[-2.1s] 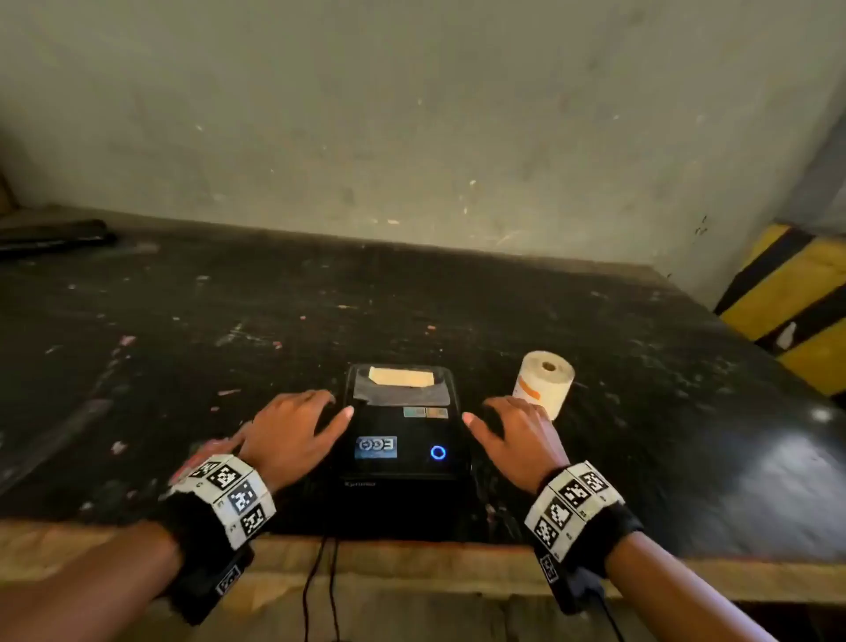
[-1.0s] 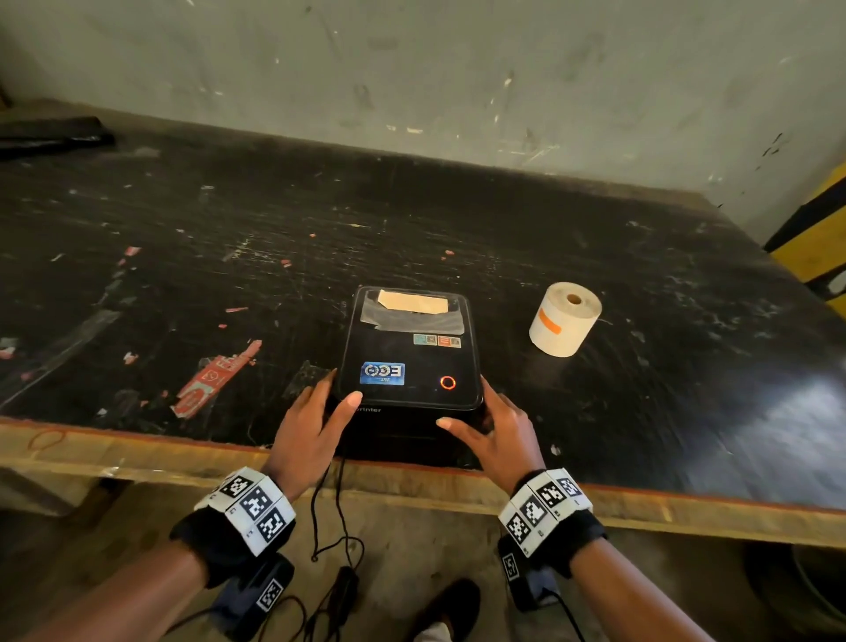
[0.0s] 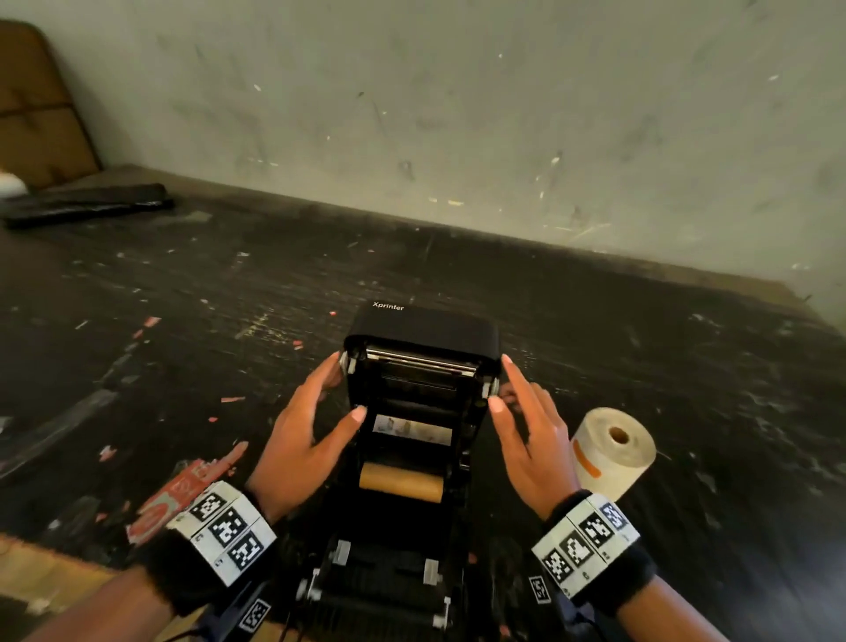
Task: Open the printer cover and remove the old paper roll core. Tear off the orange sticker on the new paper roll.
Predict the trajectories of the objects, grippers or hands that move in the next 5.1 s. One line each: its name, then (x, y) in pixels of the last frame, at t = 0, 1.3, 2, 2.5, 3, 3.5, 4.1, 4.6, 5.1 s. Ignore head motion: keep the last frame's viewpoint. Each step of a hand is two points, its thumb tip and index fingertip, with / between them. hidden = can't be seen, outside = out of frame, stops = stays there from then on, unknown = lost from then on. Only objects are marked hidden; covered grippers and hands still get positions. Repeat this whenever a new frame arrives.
white paper roll: (611, 453) (611, 453) (611, 453) (611, 453) (611, 453) (611, 453) (611, 453) (606, 453) (659, 466)
brown cardboard core: (402, 482) (468, 488) (675, 597) (688, 589) (665, 585) (585, 546) (593, 562) stops
black roll spindle: (449, 490) (527, 498) (735, 611) (697, 592) (722, 596) (686, 608) (653, 619) stops
black spindle end plate: hidden hidden (625, 549) (544, 505) (558, 514) (574, 523) hidden hidden hidden
orange sticker: (586, 459) (586, 459) (586, 459) (586, 459) (586, 459) (586, 459) (586, 459) (591, 468) (662, 462)
left hand: (362, 410)/(344, 350) (417, 466)/(423, 465) (633, 577)/(627, 556) (548, 515)/(531, 497) (672, 605)/(654, 553) (579, 558)/(569, 529) (600, 542)/(578, 499) (589, 503)/(566, 438) (651, 490)/(648, 425)
right hand: (493, 403)/(506, 355) (506, 525)/(513, 467) (706, 635)/(692, 585) (733, 634)/(716, 584) (704, 610)/(686, 563) (724, 622)/(701, 590) (692, 591)/(668, 538) (622, 474)/(602, 426) (704, 499)/(696, 440)

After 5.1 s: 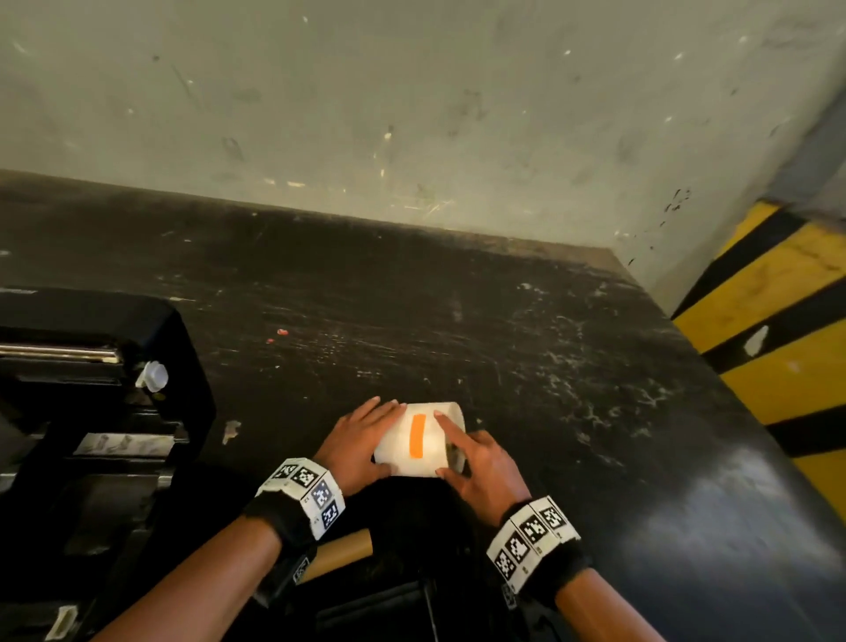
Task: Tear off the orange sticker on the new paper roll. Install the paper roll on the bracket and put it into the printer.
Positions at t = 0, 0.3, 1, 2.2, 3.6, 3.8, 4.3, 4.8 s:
white paper roll: (420, 439) (430, 455) (374, 461) (373, 459) (370, 463) (372, 464) (370, 463) (370, 456)
black roll spindle: (375, 606) (375, 606) (375, 606) (375, 606) (377, 610) (419, 556) (455, 482) (446, 461)
orange sticker: (416, 436) (436, 454) (378, 461) (473, 581) hidden (480, 598) stops
left hand: (399, 466)/(404, 399) (413, 475)/(429, 412) (350, 482)/(365, 420) (354, 486)/(363, 419) (343, 488)/(367, 423) (338, 484)/(368, 421) (337, 482)/(368, 421) (358, 487)/(366, 419)
right hand: (440, 468)/(435, 408) (450, 490)/(453, 427) (382, 475)/(386, 428) (464, 564)/(457, 564) (413, 586)/(418, 564) (453, 542)/(459, 529) (483, 472)/(489, 462) (473, 466)/(474, 455)

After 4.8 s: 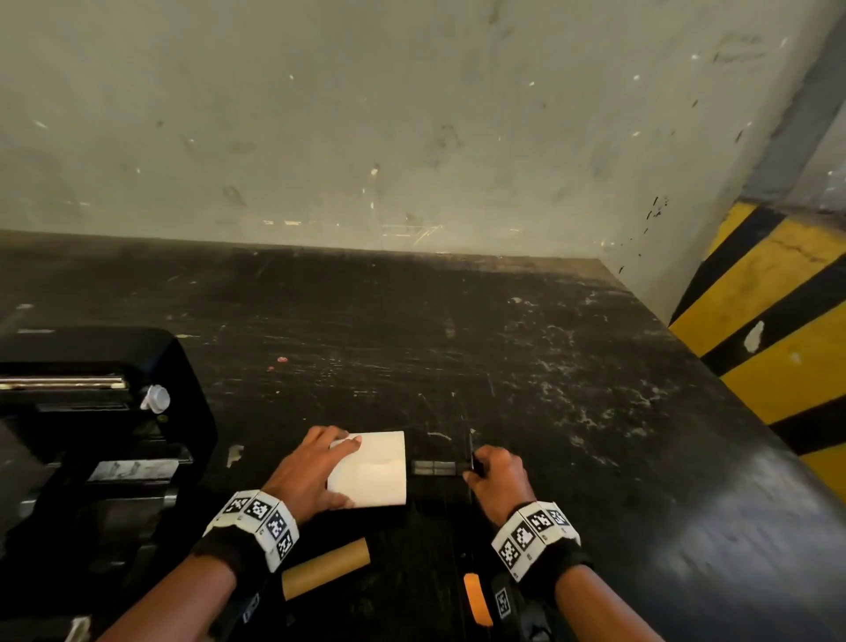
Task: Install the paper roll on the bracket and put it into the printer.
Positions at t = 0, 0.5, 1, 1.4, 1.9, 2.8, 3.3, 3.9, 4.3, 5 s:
black roll spindle: (439, 467) (412, 465) hidden hidden hidden hidden hidden hidden hidden hidden
black spindle end plate: hidden hidden hidden hidden hidden (282, 511) (317, 476) (321, 484) hidden hidden
left hand: (355, 497)/(361, 432) (359, 501)/(362, 432) (352, 513)/(353, 445) (346, 516)/(351, 450) (321, 513)/(320, 436) (278, 539)/(268, 524) (307, 503)/(311, 474) (318, 512)/(325, 475) (325, 499)/(334, 435) (353, 500)/(340, 449)
right hand: (466, 471)/(467, 461) (417, 481)/(404, 448) (407, 492)/(396, 432) (393, 506)/(392, 430) (367, 505)/(379, 435) (369, 499)/(381, 432) (368, 498)/(380, 430) (368, 496)/(380, 429) (366, 498)/(381, 430) (378, 501)/(381, 440)

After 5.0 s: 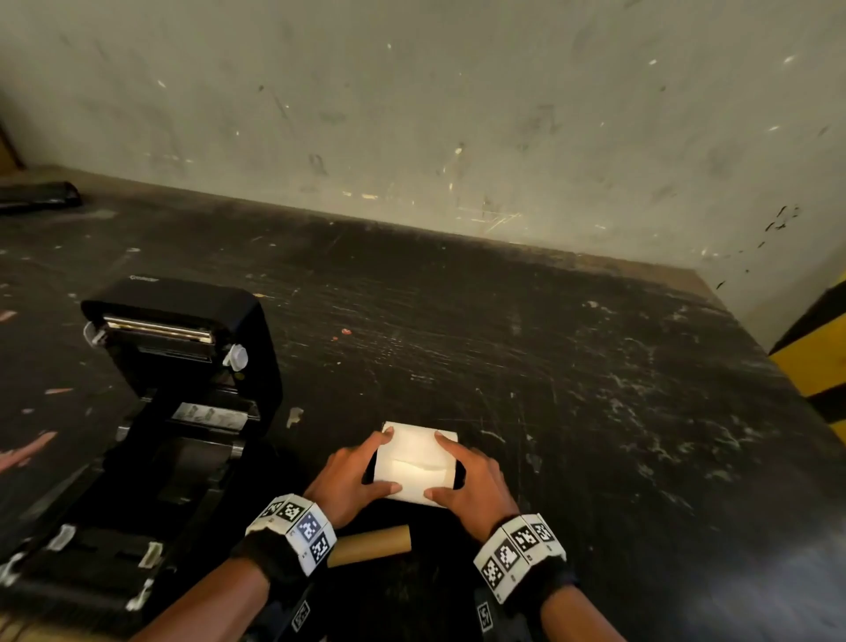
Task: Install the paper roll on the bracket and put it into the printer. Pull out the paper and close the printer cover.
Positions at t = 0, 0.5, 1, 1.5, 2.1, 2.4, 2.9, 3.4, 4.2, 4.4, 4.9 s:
white paper roll: (416, 463) (346, 442) (98, 440) (129, 442) (143, 450) (145, 456) (143, 462) (140, 467) (128, 466) stops
left hand: (402, 487)/(395, 433) (325, 485)/(318, 406) (40, 488)/(97, 404) (73, 475)/(124, 416) (113, 485)/(132, 424) (110, 481)/(132, 430) (108, 489)/(133, 441) (88, 498)/(113, 469) (66, 499)/(104, 492) (81, 499)/(95, 483) (90, 505)/(82, 494)
right hand: (426, 493)/(436, 432) (361, 485)/(373, 410) (120, 480)/(144, 397) (141, 474)/(174, 407) (151, 482)/(174, 419) (157, 493)/(178, 429) (153, 498)/(173, 432) (155, 504)/(170, 445) (153, 503)/(166, 453) (152, 505)/(166, 452) (150, 512)/(149, 458)

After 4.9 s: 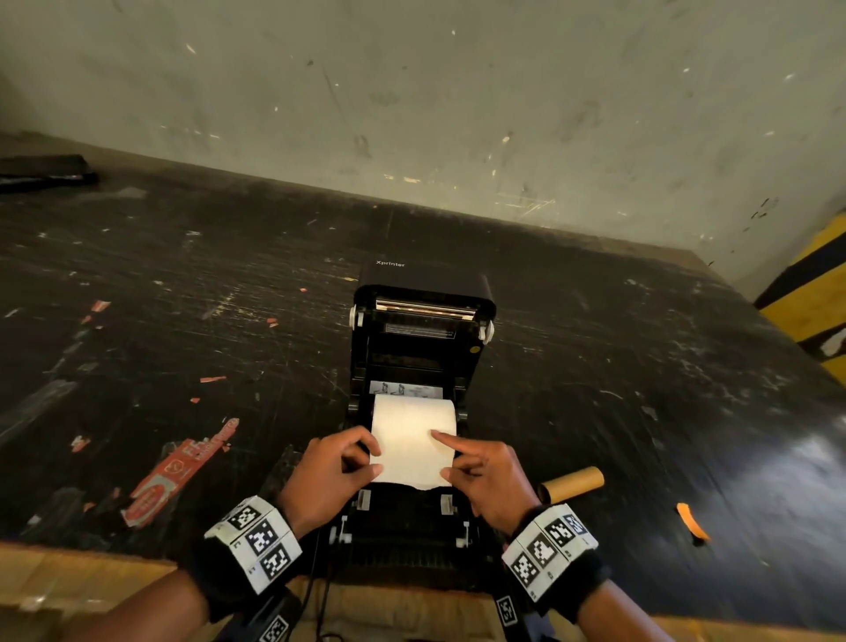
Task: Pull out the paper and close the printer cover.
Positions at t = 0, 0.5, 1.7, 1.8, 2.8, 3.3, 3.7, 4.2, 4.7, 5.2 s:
left hand: (383, 469)/(380, 460) (381, 475)/(380, 465) (378, 478)/(373, 473) (380, 476)/(375, 470) (376, 472)/(377, 471) (375, 473)/(374, 472) (376, 476)/(372, 472) (374, 473)/(376, 474) (379, 499)/(380, 477) (393, 562)/(391, 532)
right hand: (441, 468)/(431, 424) (442, 480)/(439, 416) (440, 476)/(443, 412) (440, 477)/(444, 411) (435, 479)/(442, 408) (436, 484)/(456, 396) (441, 482)/(450, 405) (443, 484)/(448, 412) (430, 530)/(424, 486) (422, 562)/(416, 527)

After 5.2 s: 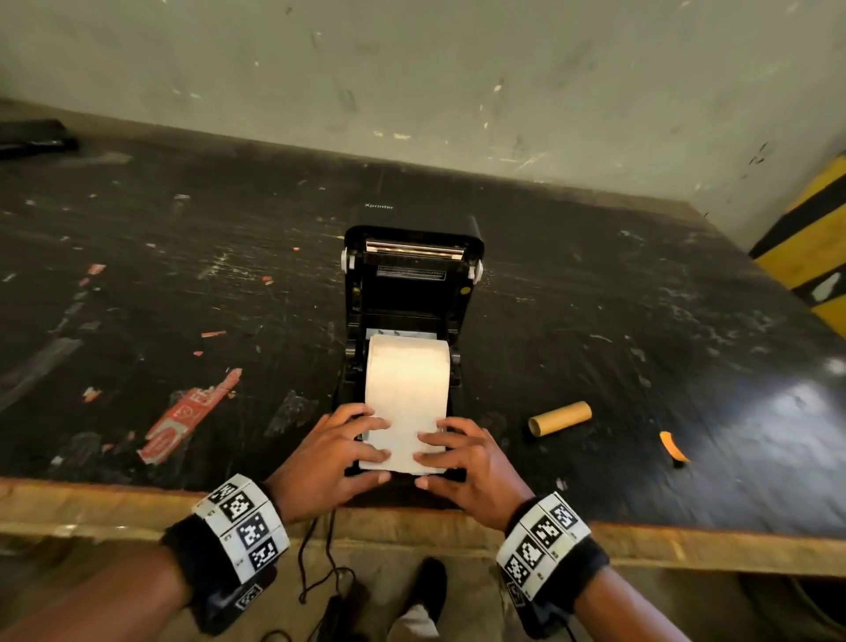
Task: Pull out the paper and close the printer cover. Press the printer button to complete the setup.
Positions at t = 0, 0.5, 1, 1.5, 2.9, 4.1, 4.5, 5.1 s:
black printer cover: (412, 258) (412, 258) (412, 258) (412, 258) (409, 345) (410, 389) stops
white paper roll: (408, 376) (408, 381) (414, 394) (416, 396) (407, 422) hidden hidden hidden
left hand: (392, 479)/(390, 459) (389, 480)/(394, 476) (392, 552)/(396, 529) (393, 560)/(396, 497) (358, 381)/(337, 324) (383, 471)/(356, 384) stops
right hand: (419, 480)/(413, 454) (430, 487)/(418, 469) (434, 547)/(420, 530) (431, 558)/(418, 515) (457, 391)/(481, 330) (438, 473)/(464, 390) stops

